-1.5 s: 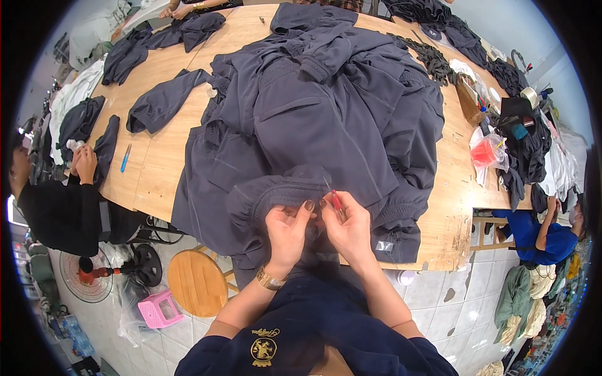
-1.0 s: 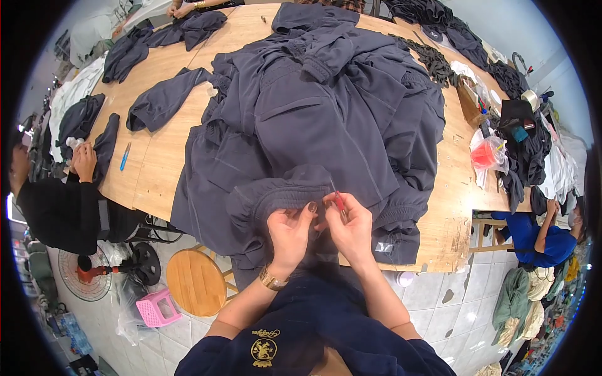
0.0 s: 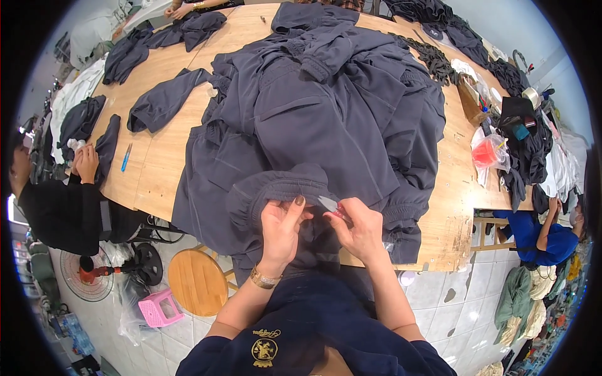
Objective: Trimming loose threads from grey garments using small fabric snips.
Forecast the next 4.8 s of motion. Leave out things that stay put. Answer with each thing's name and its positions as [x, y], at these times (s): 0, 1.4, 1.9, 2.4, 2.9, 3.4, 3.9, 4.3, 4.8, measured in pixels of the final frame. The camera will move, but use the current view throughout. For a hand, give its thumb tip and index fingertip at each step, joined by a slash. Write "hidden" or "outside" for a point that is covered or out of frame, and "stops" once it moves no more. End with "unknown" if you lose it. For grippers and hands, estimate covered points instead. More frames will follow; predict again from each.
red-handled thread snips: [334, 208] [372, 144] [373, 152] [372, 150] [382, 152] [369, 162] [294, 152] [402, 145] [305, 181]
grey shorts: [284, 197] [315, 191] [306, 191] [309, 192] [314, 192] [308, 189] [299, 192] [312, 192] [296, 200]
left hand: [299, 199]/[299, 189] [278, 155]/[279, 122] [293, 133]/[288, 136] [309, 157]/[304, 146] [297, 143]/[301, 139] [292, 161]/[298, 140] [291, 164]/[298, 128] [286, 162]/[295, 137] [285, 157]/[295, 135]
right hand: [327, 215]/[340, 209] [364, 162]/[371, 153] [364, 165]/[375, 163] [348, 155]/[364, 162] [364, 154]/[370, 156] [350, 155]/[360, 157] [303, 154]/[312, 146] [371, 139]/[384, 151] [304, 186]/[317, 181]

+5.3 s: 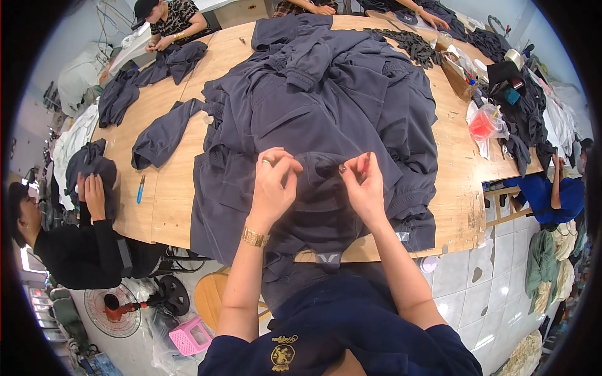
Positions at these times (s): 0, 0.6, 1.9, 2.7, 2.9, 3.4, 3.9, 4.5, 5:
red-handled thread snips: [367, 164] [393, 171] [391, 166] [395, 173] [396, 173] [392, 176] [380, 180] [318, 152] [345, 132]
grey shorts: [318, 199] [334, 204] [327, 204] [308, 201] [319, 197] [324, 197] [321, 206] [305, 215] [324, 207]
left hand: [291, 171]/[294, 164] [335, 178]/[337, 166] [288, 180]/[280, 172] [244, 189]/[253, 169] [270, 191]/[274, 174] [296, 195]/[284, 183] [310, 194]/[297, 197] [303, 197]/[288, 193] [313, 199]/[295, 186]
right hand: [344, 167]/[357, 170] [368, 173]/[383, 176] [363, 177]/[378, 176] [367, 174]/[380, 179] [374, 171]/[385, 176] [376, 170]/[385, 173] [346, 186]/[360, 181] [299, 177]/[311, 169] [324, 156]/[330, 148]

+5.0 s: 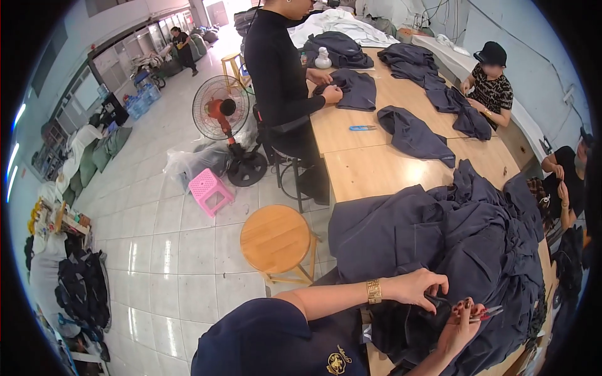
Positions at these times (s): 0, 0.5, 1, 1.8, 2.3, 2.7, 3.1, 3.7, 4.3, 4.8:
red-handled thread snips: [486, 313] [489, 326] [453, 309] [454, 366] [448, 368] [440, 356] [444, 365] [440, 359] [430, 314] outside
grey shorts: [428, 320] [431, 314] [422, 308] [429, 320] [426, 309] [415, 309] [420, 313] [422, 307] [419, 297] [418, 305]
left hand: [434, 311]/[440, 292] [441, 279]/[439, 287] [434, 270]/[422, 268] [417, 295]/[432, 311] [425, 254]/[438, 270] [396, 275]/[393, 287] [406, 323]/[416, 322] [404, 299]/[417, 295] [404, 308]/[420, 298] [400, 301]/[416, 294]
right hand: [467, 306]/[473, 307] [469, 314]/[473, 323] [439, 299]/[449, 303] [449, 346]/[446, 359] [445, 348]/[442, 360] [436, 339]/[433, 351] [441, 345]/[436, 356] [439, 344]/[438, 353] [421, 316]/[435, 319] [465, 357]/[458, 368]

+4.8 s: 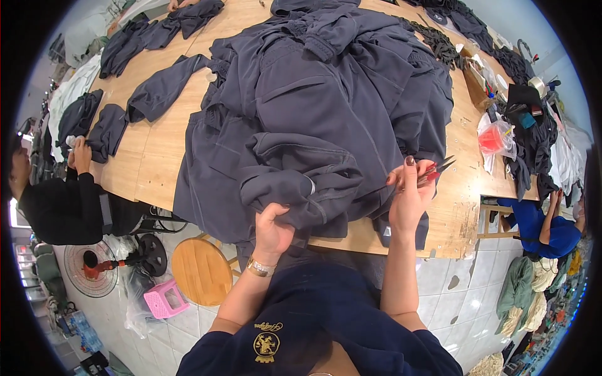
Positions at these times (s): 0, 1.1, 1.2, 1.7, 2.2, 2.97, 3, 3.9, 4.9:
red-handled thread snips: [434, 171] [383, 171] [374, 171] [362, 175] [341, 173] [335, 178] [334, 177] [323, 179] [335, 181]
grey shorts: [299, 188] [294, 192] [294, 193] [309, 199] [307, 199] [308, 204] stops
left hand: [282, 208]/[284, 186] [273, 218]/[252, 202] [277, 219]/[233, 201] [314, 180]/[320, 172] [312, 184]/[319, 174] [316, 186]/[320, 173] [316, 187]/[320, 173] [311, 190]/[313, 179] [314, 184]/[311, 175]
right hand: [405, 160]/[414, 173] [359, 173]/[371, 176] [348, 179]/[364, 177] [341, 186]/[354, 180] [332, 183]/[339, 175] [332, 184]/[338, 175] [332, 184]/[337, 175] [331, 186]/[333, 175] [333, 191]/[346, 193]

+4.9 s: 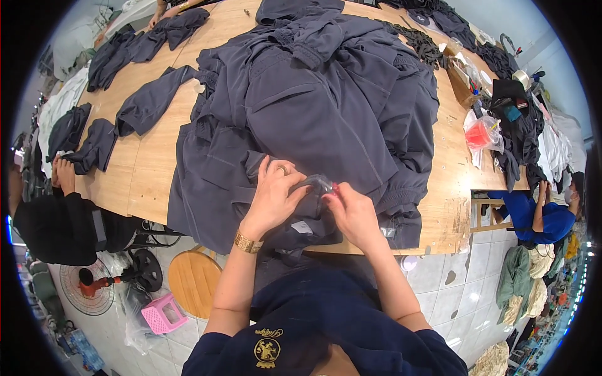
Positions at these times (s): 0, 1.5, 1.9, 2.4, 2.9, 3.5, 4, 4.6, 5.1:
red-handled thread snips: [327, 186] [327, 178] [327, 175] [340, 170] [336, 163] [353, 174] [340, 195] [331, 191] [360, 188]
left hand: [306, 190]/[303, 181] [302, 192]/[302, 183] [308, 190]/[304, 178] [302, 186]/[297, 177] [301, 187]/[297, 175] [329, 185]/[328, 177] [331, 176]/[329, 172] [331, 172]/[329, 169] [301, 190]/[299, 182]
right hand: [326, 196]/[338, 197] [314, 184]/[319, 176] [313, 179]/[312, 179] [323, 171]/[324, 176] [324, 168]/[328, 177] [347, 173]/[344, 185] [343, 197]/[344, 209] [335, 193]/[338, 204] [342, 191]/[347, 196]

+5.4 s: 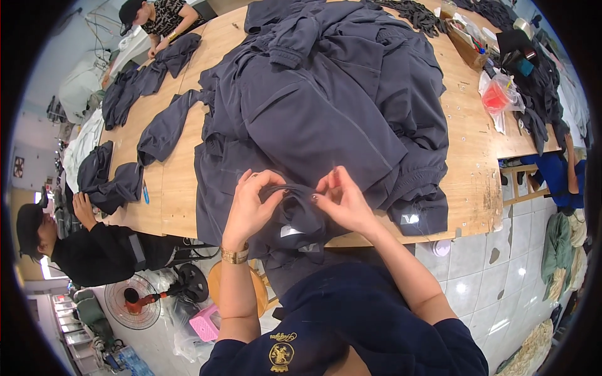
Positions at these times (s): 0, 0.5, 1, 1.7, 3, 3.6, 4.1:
red-handled thread snips: [336, 177] [349, 171] [392, 165] [339, 177] [399, 152] [444, 110] [421, 56]
grey shorts: [293, 212] [295, 213] [298, 209] [289, 198] [310, 201] [301, 189] [315, 154]
left hand: [282, 192]/[280, 186] [282, 186]/[278, 182] [237, 214]/[244, 216] [285, 220]/[282, 221] [231, 228]/[243, 211] [195, 182]/[184, 181] [248, 111]/[215, 86]
right hand: [318, 195]/[329, 186] [329, 186]/[340, 180] [366, 176]/[380, 176] [316, 195]/[332, 184] [405, 169]/[397, 168] [411, 126]/[432, 120] [388, 58]/[404, 64]

